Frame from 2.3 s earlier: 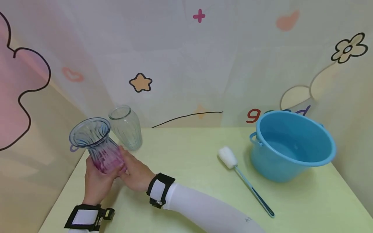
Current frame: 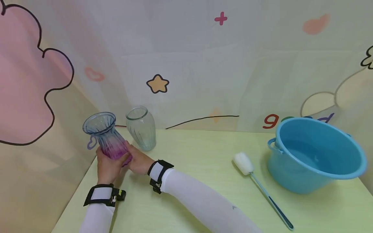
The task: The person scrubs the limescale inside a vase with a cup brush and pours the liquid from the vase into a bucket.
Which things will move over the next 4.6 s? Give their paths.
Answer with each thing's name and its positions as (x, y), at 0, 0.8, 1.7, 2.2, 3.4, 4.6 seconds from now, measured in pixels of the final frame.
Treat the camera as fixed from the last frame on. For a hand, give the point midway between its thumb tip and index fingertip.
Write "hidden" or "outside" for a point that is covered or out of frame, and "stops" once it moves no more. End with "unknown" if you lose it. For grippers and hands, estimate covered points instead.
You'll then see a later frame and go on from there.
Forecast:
left hand: (121, 148) (125, 150) (140, 149) (137, 138) (131, 124) (134, 124)
right hand: (133, 150) (139, 155) (154, 150) (159, 138) (158, 118) (157, 120)

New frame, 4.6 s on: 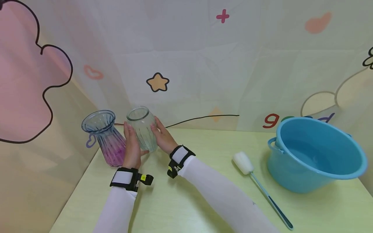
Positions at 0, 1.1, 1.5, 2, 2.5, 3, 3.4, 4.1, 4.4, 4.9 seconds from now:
clear ribbed glass vase: (142, 128) (151, 129) (156, 128) (166, 130) (180, 137) (193, 148) (206, 161) (223, 177) (227, 182) (231, 184)
left hand: (134, 123) (155, 131) (162, 130) (171, 131) (184, 138) (195, 148) (207, 159) (222, 175) (226, 178) (229, 181)
right hand: (157, 119) (169, 121) (173, 123) (181, 125) (195, 136) (207, 145) (217, 156) (232, 173) (235, 175) (238, 178)

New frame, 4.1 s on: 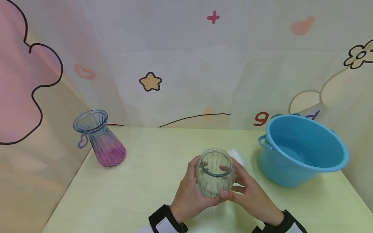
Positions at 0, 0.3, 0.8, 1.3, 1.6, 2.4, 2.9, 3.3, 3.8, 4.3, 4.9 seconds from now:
clear ribbed glass vase: (215, 173) (219, 178) (223, 180) stops
left hand: (215, 171) (218, 175) (221, 178) (222, 178) (223, 179) (221, 181) (222, 183) stops
right hand: (224, 169) (226, 172) (229, 174) (230, 175) (230, 175) (230, 176) (230, 176) (230, 176) (232, 178) (237, 179) (249, 179)

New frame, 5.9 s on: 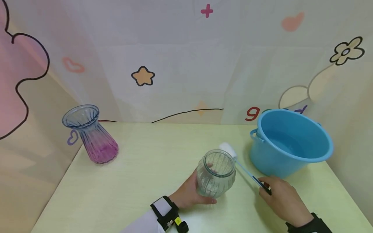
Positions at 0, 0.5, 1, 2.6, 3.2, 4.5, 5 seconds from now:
cup brush with white sponge head and blue handle: (246, 170) (248, 164) (257, 156) (273, 162) (242, 159) (237, 158) (229, 160)
right hand: (256, 180) (258, 166) (269, 150) (355, 166) (285, 149) (275, 150) (258, 152)

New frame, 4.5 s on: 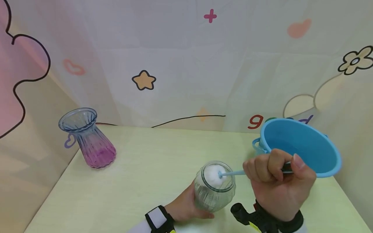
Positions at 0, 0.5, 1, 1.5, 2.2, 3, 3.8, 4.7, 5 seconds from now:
cup brush with white sponge head and blue handle: (238, 173) (229, 175) (217, 180) (213, 180) (224, 179) (233, 177) (220, 182) (209, 186) (218, 180)
right hand: (280, 165) (261, 165) (226, 160) (213, 159) (244, 160) (269, 161) (233, 162) (216, 166) (229, 163)

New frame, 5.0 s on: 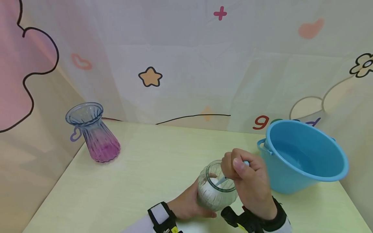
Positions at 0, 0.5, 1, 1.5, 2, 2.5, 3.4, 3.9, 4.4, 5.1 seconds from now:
clear ribbed glass vase: (217, 186) (219, 186) (219, 186) (219, 185) (216, 186) (209, 193) (218, 185) stops
cup brush with white sponge head and blue handle: (223, 179) (229, 177) (240, 178) (232, 179) (222, 181) (221, 175) (233, 182) (237, 183) (240, 183) (221, 180)
right hand: (235, 163) (248, 168) (271, 181) (252, 172) (228, 171) (212, 178) (248, 180) unknown

